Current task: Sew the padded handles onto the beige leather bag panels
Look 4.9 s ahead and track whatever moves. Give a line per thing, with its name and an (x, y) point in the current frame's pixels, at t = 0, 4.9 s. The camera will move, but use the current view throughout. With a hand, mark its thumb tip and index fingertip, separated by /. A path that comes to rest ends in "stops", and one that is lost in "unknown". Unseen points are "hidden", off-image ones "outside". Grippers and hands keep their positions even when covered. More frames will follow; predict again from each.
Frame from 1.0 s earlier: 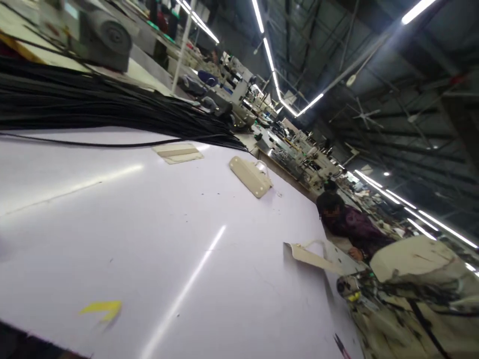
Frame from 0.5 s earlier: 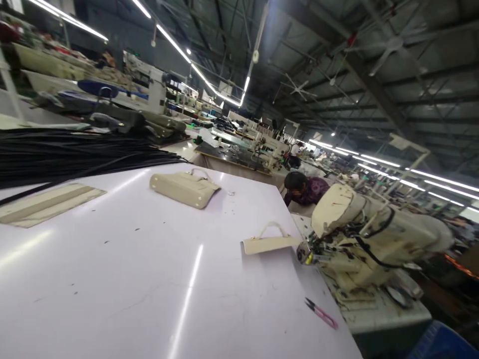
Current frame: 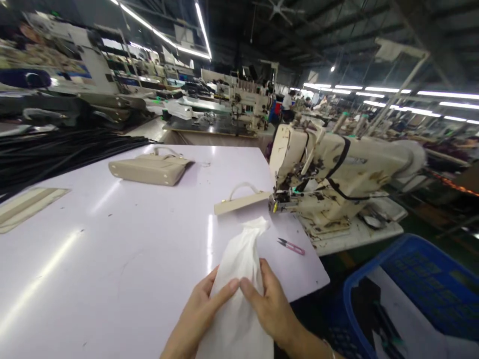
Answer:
right hand: (244, 280)/(242, 264) (334, 262)/(329, 264)

